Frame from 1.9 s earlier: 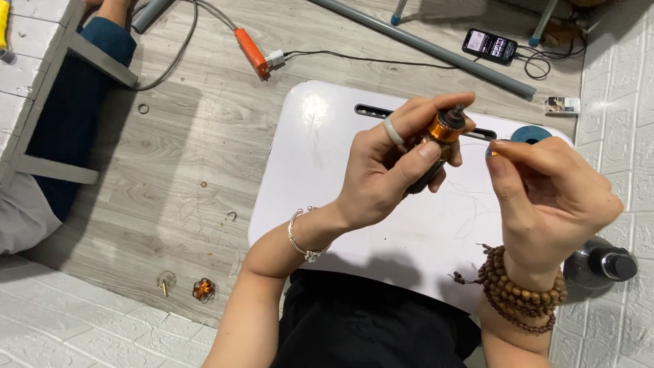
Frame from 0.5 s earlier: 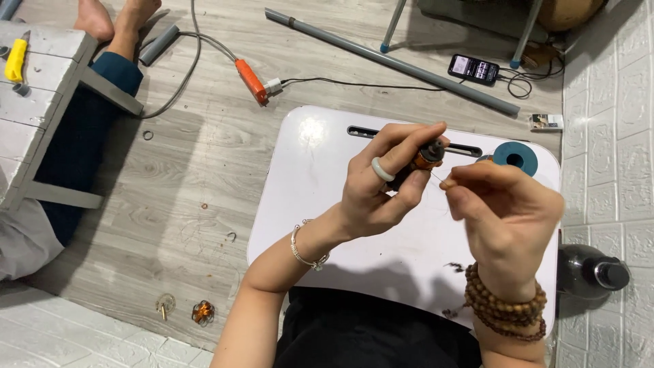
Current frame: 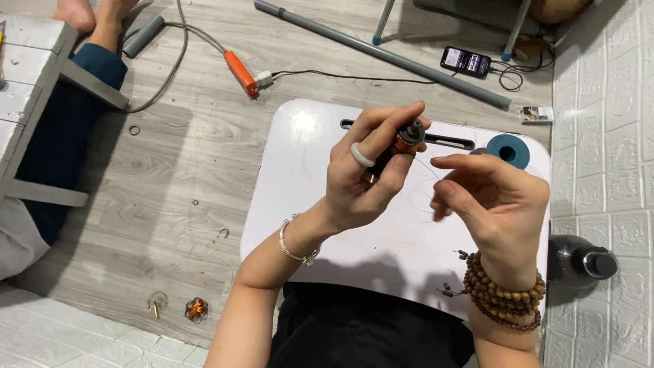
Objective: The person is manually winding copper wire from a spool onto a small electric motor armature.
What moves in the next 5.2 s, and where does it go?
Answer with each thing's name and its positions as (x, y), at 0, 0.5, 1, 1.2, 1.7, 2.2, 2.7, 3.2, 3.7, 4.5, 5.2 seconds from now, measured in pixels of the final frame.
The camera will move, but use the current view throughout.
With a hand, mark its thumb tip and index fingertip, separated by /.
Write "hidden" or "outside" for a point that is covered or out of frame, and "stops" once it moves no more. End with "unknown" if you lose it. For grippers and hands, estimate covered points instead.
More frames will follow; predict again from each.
motor armature with copper windings: (399, 149) (399, 150) (393, 151) (389, 148) (372, 141) (366, 138) (367, 145) (370, 152) (374, 150) (349, 153) (393, 176)
thin copper wire strand: (431, 172) (414, 180) (402, 177) (399, 175) (385, 182) (378, 187) (377, 196) (384, 204) (382, 204) (369, 207) hidden
left hand: (404, 150)/(414, 110) (394, 151)/(405, 101) (386, 141)/(393, 89) (382, 132)/(387, 81) (362, 121)/(362, 71) (356, 121)/(354, 67) (363, 129)/(358, 71) (370, 134)/(364, 73) (374, 133)/(362, 73) (353, 131)/(337, 77) (409, 174)/(395, 107)
right hand: (436, 182)/(438, 162) (416, 198)/(423, 179) (401, 199)/(402, 177) (395, 201)/(400, 175) (385, 197)/(388, 181) (379, 205)/(380, 187) (376, 215)/(380, 195) (391, 211)/(387, 201) (397, 206)/(386, 204) (380, 210)/(369, 205) (396, 201)/(393, 216)

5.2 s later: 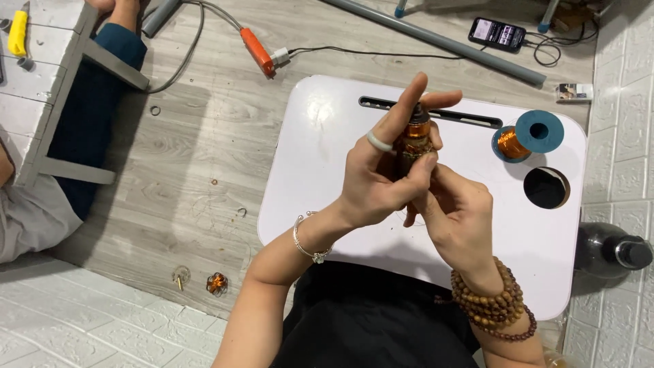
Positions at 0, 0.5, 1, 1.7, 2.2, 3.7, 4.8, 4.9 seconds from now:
motor armature with copper windings: (414, 155) (417, 176) (422, 198) (380, 188) (402, 206) (402, 186) (408, 175) (407, 177)
thin copper wire strand: hidden hidden hidden (418, 161) (418, 161) (418, 161) (440, 203) (433, 208)
left hand: (432, 154)/(420, 80) (426, 181)/(443, 139) (414, 207)/(397, 199) (375, 197)/(381, 188) (401, 211)/(417, 198) (394, 186)/(410, 177) (403, 174)/(414, 157) (405, 174)/(410, 158)
right hand: (416, 182)/(412, 197) (423, 196)/(426, 174) (423, 213)/(433, 181) (495, 175)/(495, 168) (425, 189)/(418, 192) (498, 233)/(494, 195) (439, 222)/(439, 221) (438, 222)/(438, 222)

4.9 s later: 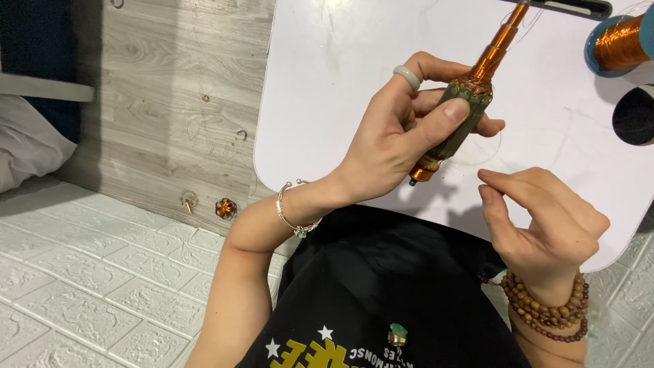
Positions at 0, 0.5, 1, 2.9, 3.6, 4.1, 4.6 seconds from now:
motor armature with copper windings: (460, 112) (436, 109) (445, 129) (357, 112) (414, 143) (432, 145) (409, 141)
thin copper wire strand: (490, 158) (513, 139) (513, 139) (513, 139) (513, 139) (524, 139) (492, 153)
left hand: (458, 109)/(469, 79) (418, 81)/(482, 90) (437, 133)/(452, 110) (366, 125)/(370, 86) (412, 160)/(432, 120) (438, 161)/(450, 123) (421, 144)/(429, 134)
right hand: (490, 173)/(489, 173) (447, 191)/(448, 191) (511, 185)/(510, 177) unknown

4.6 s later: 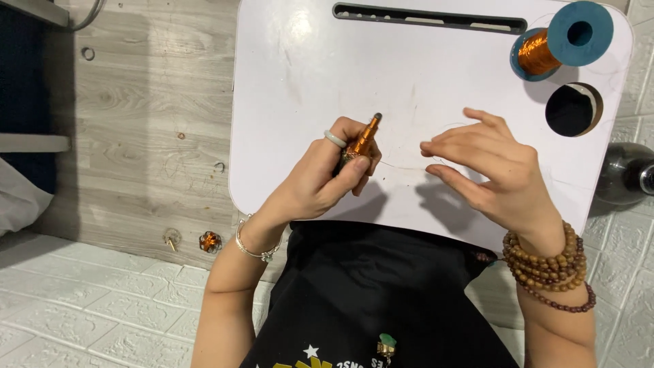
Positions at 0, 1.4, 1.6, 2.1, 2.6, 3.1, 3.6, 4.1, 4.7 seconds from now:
motor armature with copper windings: (355, 156) (387, 180) (396, 188) (401, 180) (405, 180) (409, 184) (423, 191) (421, 201) (415, 197)
thin copper wire strand: (429, 158) (434, 184) (433, 179) (433, 176) (463, 186) (468, 195) (455, 189) (466, 185) (466, 175)
left hand: (364, 158)/(371, 148) (395, 188)/(406, 163) (406, 198)/(421, 167) (413, 189)/(426, 161) (413, 188)/(420, 173) (417, 194)/(425, 179) (430, 202)/(443, 180) (429, 207)/(444, 194) (422, 206)/(434, 202)
right hand: (426, 171)/(426, 149) (435, 180)/(440, 185) (430, 178)/(444, 177) (431, 180)/(437, 169) (472, 174)/(471, 168) (491, 184)/(491, 180) (460, 190)/(467, 192) (467, 182)/(480, 185) (483, 173)/(477, 156)

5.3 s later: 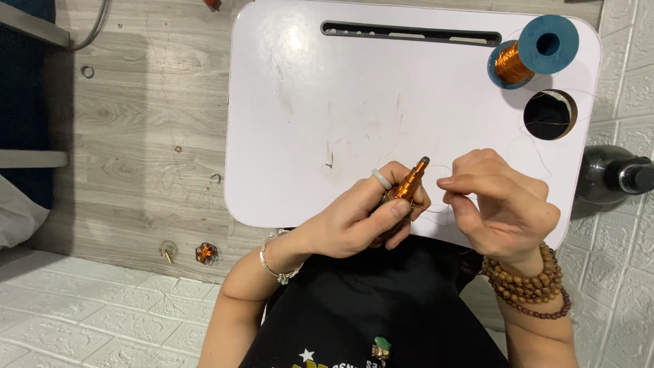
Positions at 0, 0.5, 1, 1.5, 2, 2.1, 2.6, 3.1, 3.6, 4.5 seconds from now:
motor armature with copper windings: (399, 199) (393, 198) (376, 190) (367, 185) (373, 180) (373, 180) (366, 172) (375, 178) (364, 177) (347, 172)
thin copper wire strand: (441, 186) (442, 194) (450, 187) (470, 175) (423, 153) (423, 153) (423, 153) (400, 172) (428, 152) (425, 151)
left hand: (406, 205)/(419, 203) (397, 203)/(410, 203) (380, 192)/(393, 193) (370, 185)/(378, 186) (379, 179)/(388, 185) (378, 179)/(388, 185) (372, 175)/(396, 142) (384, 183)/(388, 167) (375, 180)/(379, 162) (355, 175)/(373, 158)
right hand: (450, 190)/(446, 183) (447, 184)/(448, 185) (463, 180)/(459, 182) (502, 164)/(495, 171) (457, 193)/(460, 154) (441, 190)/(441, 169) (420, 184)/(425, 153) (396, 182)/(398, 178) (430, 156)/(430, 153) (454, 154)/(448, 151)

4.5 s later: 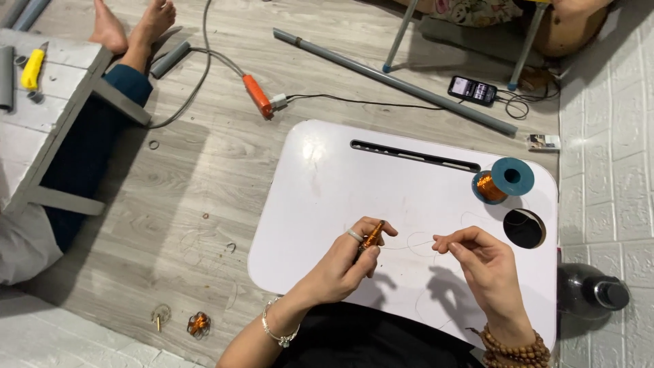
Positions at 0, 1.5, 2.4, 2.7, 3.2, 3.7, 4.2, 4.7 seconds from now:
motor armature with copper windings: (369, 244) (392, 284) (385, 258) (390, 254) (378, 260) (380, 265) (381, 261) (379, 266)
thin copper wire strand: (427, 242) (426, 225) (404, 280) (414, 287) (407, 279) (411, 282) (409, 279) (416, 288)
left hand: (375, 247)/(390, 236) (398, 290)/(405, 291) (392, 261)/(400, 262) (393, 257)/(400, 261) (384, 263)/(388, 263) (384, 268)/(390, 269) (385, 264)/(392, 262) (386, 266)/(389, 269)
right hand: (451, 244)/(446, 241) (433, 222)/(436, 224) (409, 271)/(407, 274) (417, 279)/(414, 283) (417, 272)/(414, 270) (417, 269)/(421, 271) (420, 276)/(419, 275) (430, 277)/(426, 277)

